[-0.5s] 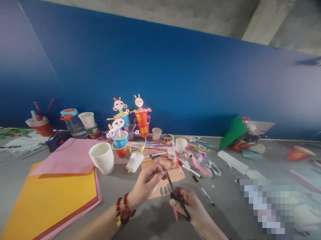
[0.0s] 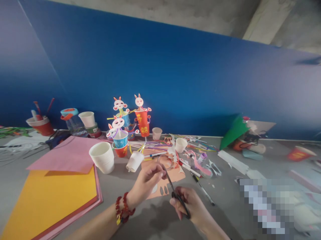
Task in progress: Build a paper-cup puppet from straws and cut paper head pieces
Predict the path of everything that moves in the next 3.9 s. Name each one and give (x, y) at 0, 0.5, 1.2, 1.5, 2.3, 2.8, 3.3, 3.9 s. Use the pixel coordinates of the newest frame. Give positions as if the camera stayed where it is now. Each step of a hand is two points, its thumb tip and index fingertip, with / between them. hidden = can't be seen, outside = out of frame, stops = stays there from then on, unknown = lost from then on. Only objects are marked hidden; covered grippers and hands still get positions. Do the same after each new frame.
black-handled scissors: (175, 193) (177, 193) (189, 184) (193, 192) (183, 193) (186, 209) stops
small peach paper cutout: (164, 172) (164, 172) (164, 173) (163, 173) (160, 175) (161, 178) (160, 179) (159, 181)
left hand: (166, 171)/(164, 180) (166, 171)/(163, 178) (164, 169)/(163, 175) (164, 169)/(162, 175) (163, 174)/(159, 176) (162, 177)/(158, 181) (161, 178)/(157, 181) (158, 178)/(156, 183)
right hand: (167, 199)/(177, 204) (168, 199)/(180, 204) (186, 189)/(191, 188) (193, 198)/(198, 194) (186, 201)/(188, 189) (167, 180)/(168, 179) (162, 176)/(161, 179) (163, 182)/(157, 184)

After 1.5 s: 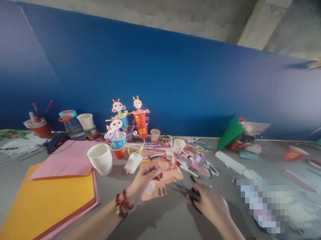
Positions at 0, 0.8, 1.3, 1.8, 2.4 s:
black-handled scissors: (191, 193) (181, 194) (183, 209) stops
small peach paper cutout: (160, 174) (158, 177) (159, 179) (158, 181) (157, 182)
left hand: (162, 171)/(160, 176) (161, 175)/(157, 178) (160, 179)/(156, 182) (159, 179)/(155, 182) (156, 179)/(154, 185)
right hand: (191, 199)/(196, 195) (184, 203)/(186, 191) (165, 181)/(166, 180) (160, 177)/(160, 180) (161, 183)/(155, 185)

